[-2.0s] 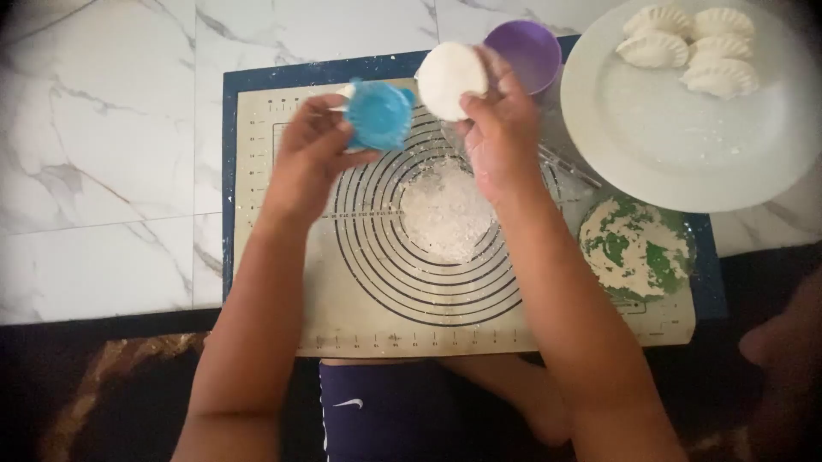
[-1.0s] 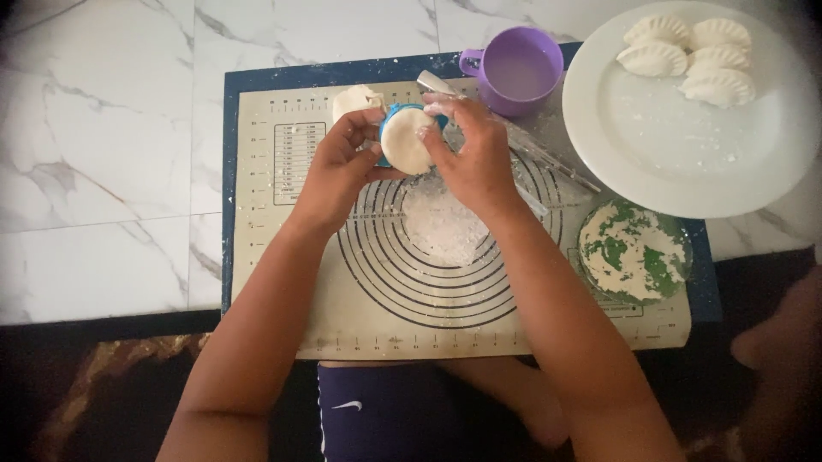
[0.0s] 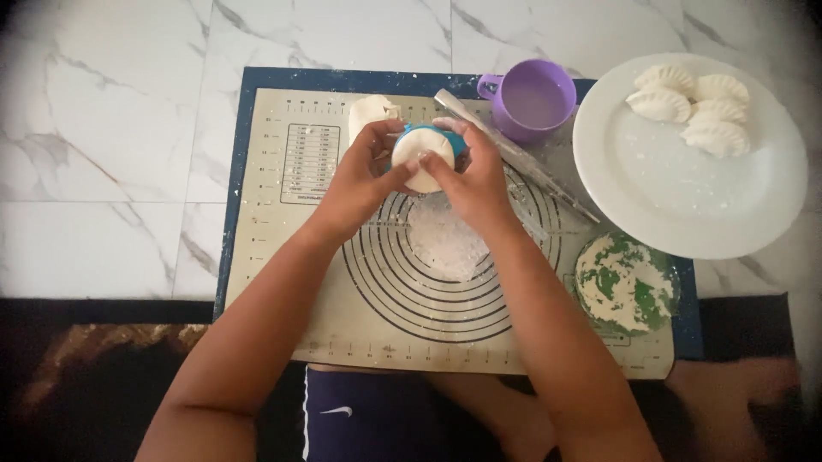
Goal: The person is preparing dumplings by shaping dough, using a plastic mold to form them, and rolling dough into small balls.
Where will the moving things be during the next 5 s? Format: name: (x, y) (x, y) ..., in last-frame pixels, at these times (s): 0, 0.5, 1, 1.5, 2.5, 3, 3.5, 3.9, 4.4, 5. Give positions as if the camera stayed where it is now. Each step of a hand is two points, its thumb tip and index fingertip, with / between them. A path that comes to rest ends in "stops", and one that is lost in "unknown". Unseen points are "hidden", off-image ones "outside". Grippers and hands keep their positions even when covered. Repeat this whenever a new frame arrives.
blue plastic dumpling mold: (437, 141) (433, 143) (412, 146) (412, 154) (418, 161) (414, 163) (419, 173) stops
dough disc shaped into a dumpling: (423, 159) (417, 159) (430, 150) (430, 159) (427, 150) (430, 152) (411, 172) (407, 169) hidden hidden
left hand: (411, 163)/(405, 125) (413, 159)/(399, 128) (397, 153)/(404, 140) (409, 166)/(424, 142) (421, 179)/(422, 147) (424, 182)/(413, 153) (424, 188)/(418, 156) (421, 190)/(419, 161) (421, 185)/(423, 163) (424, 177)/(424, 159)
right hand: (421, 157)/(437, 124) (428, 159)/(438, 124) (436, 151)/(441, 127) (434, 166)/(435, 144) (417, 187)/(422, 155) (427, 176)/(422, 150) (436, 167)/(438, 156) (433, 165)/(428, 154) (441, 156)/(440, 153) (437, 160)/(436, 155)

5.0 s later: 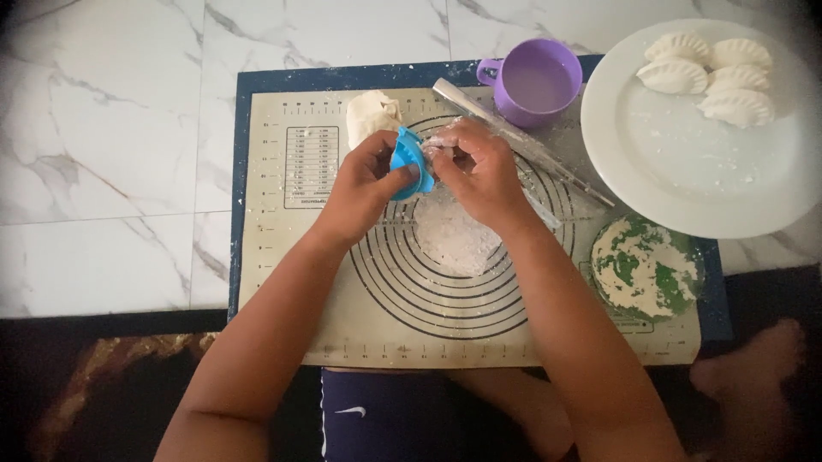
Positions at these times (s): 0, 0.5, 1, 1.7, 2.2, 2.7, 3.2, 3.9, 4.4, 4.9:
blue plastic dumpling mold: (410, 164) (406, 161) (399, 154) (395, 150) (391, 146) (381, 139) (387, 139) (380, 139) (407, 155) (407, 159)
dough disc shaped into a dumpling: hidden hidden hidden (409, 151) (401, 140) (393, 134) (395, 134) (386, 133) (411, 155) (412, 151)
left hand: (419, 171)/(418, 152) (412, 164)/(414, 151) (405, 155)/(408, 142) (395, 149)/(401, 135) (387, 142)/(395, 130) (369, 132)/(381, 120) (389, 148)/(388, 124) (370, 136)/(376, 120) (409, 177)/(403, 142) (412, 170)/(408, 141)
right hand: (431, 153)/(430, 147) (430, 154)/(431, 152) (421, 164)/(419, 142) (410, 177)/(414, 141) (416, 164)/(417, 146) (425, 175)/(423, 168) (410, 167)/(415, 144) (429, 181)/(428, 169) (407, 192)/(422, 142) (406, 200)/(422, 134)

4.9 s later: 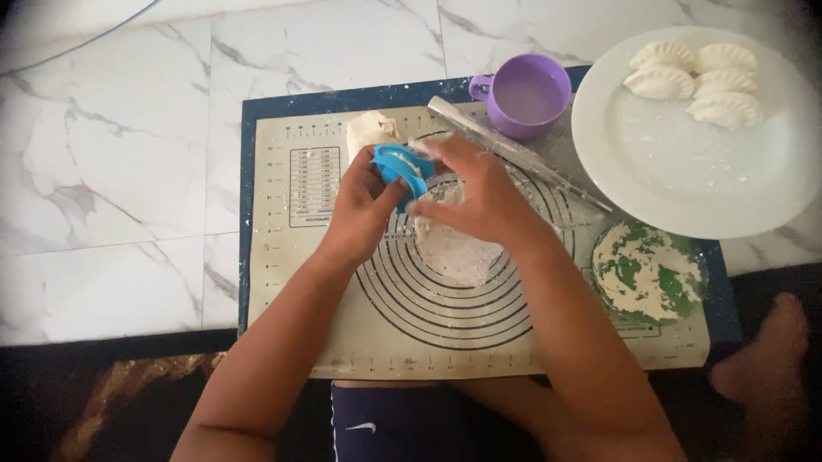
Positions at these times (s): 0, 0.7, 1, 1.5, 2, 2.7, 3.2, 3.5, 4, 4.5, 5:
blue plastic dumpling mold: (403, 171) (407, 181) (402, 177) (393, 167) (374, 154) (412, 161) (413, 146) (422, 148) (414, 140) (412, 144) (407, 137)
dough disc shaped into a dumpling: (407, 163) (404, 162) (402, 161) (400, 160) (379, 148) (415, 158) (404, 152) (407, 151) (408, 149) (403, 151) (398, 146)
left hand: (409, 181)/(404, 153) (410, 185)/(415, 162) (405, 177)/(412, 161) (386, 164)/(400, 156) (360, 149)/(373, 140) (408, 172)/(405, 140) (376, 160)/(387, 156) (378, 157)/(402, 153) (380, 157)/(389, 145) (372, 153)/(385, 141) (370, 153)/(381, 141)
right hand: (403, 211)/(416, 146) (420, 207)/(411, 164) (422, 197)/(411, 165) (413, 184)/(409, 173) (431, 183)/(431, 175) (431, 177)/(433, 148) (439, 159)/(444, 129) (456, 137)/(452, 122) (445, 161)/(420, 137) (447, 161)/(432, 148) (433, 172)/(427, 146)

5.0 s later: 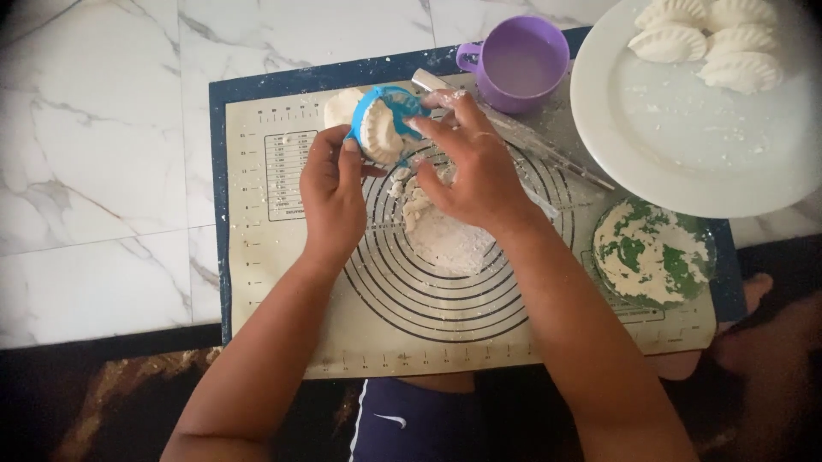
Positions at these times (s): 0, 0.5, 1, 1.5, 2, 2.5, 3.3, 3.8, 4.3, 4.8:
blue plastic dumpling mold: (388, 122) (393, 119) (406, 129) (403, 129) (403, 127) (397, 122) (389, 112) (372, 110) (368, 110) (372, 116)
dough disc shaped into a dumpling: (379, 132) (396, 126) (420, 143) (419, 144) (419, 144) (410, 140) (451, 113) (455, 126) (471, 127) (671, 48)
left hand: (348, 142)/(360, 127) (374, 156)/(376, 142) (408, 180)/(400, 163) (409, 177)/(398, 162) (408, 177)/(397, 165) (400, 172)/(390, 160) (384, 156)/(376, 143) (365, 139)/(363, 136) (364, 141)/(361, 137) (368, 151)/(367, 143)
right hand: (419, 160)/(410, 132) (403, 162)/(411, 125) (403, 169)/(416, 130) (402, 167)/(414, 127) (405, 168)/(418, 137) (400, 169)/(410, 140) (431, 144)/(450, 97) (430, 129)/(444, 121) (453, 128)/(460, 117) (680, 55)/(713, 27)

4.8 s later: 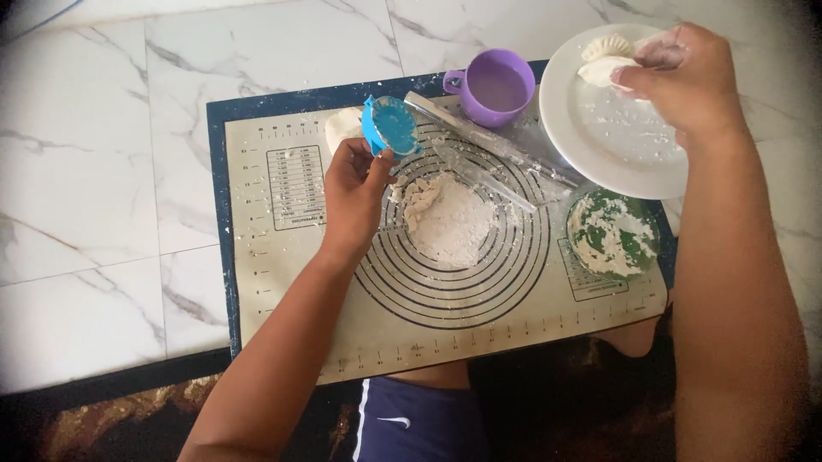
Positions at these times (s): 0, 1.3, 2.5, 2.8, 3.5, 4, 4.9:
blue plastic dumpling mold: (389, 126) (397, 124) (390, 129) (404, 133) (412, 138) (409, 143) (394, 144)
clear plastic scraper tool: (488, 178) (488, 178) (435, 118) (434, 144) (430, 155) (421, 162) (421, 163)
left hand: (387, 156)/(383, 150) (377, 151)/(382, 141) (365, 149)/(369, 135) (381, 155)/(383, 145) (395, 160)/(397, 143) (391, 159)/(394, 144) (377, 154)/(379, 141)
right hand: (621, 78)/(642, 58) (526, 130)/(523, 99) (429, 133)/(434, 116) (430, 145)/(427, 124) (426, 156)/(424, 141) (425, 170)/(417, 155) (424, 182)/(393, 176)

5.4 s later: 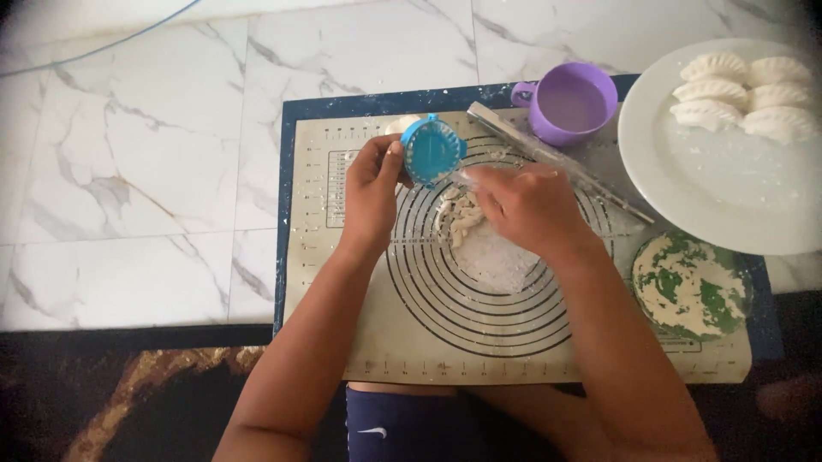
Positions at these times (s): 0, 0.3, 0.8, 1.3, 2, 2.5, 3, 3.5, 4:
blue plastic dumpling mold: (432, 150) (446, 157) (465, 157) (465, 151) (462, 154) (462, 154) (451, 151) (447, 156) (462, 157)
clear plastic scraper tool: (465, 180) (468, 160) (480, 158) (473, 164) (484, 158) (479, 162) (442, 187) (463, 174) (464, 176)
left hand: (393, 145)/(408, 139) (411, 155)/(429, 150) (438, 169)/(448, 161) (434, 167)/(442, 160) (433, 167)/(442, 158) (435, 173)/(440, 164) (426, 167)/(431, 157) (408, 156)/(422, 149) (424, 162)/(436, 154)
right hand: (485, 182)/(468, 169) (471, 173)/(466, 151) (478, 166)/(477, 146) (470, 172)/(468, 151) (479, 163)/(480, 145) (474, 166)/(475, 148) (449, 199)/(439, 187) (476, 179)/(467, 169) (469, 189)/(463, 172)

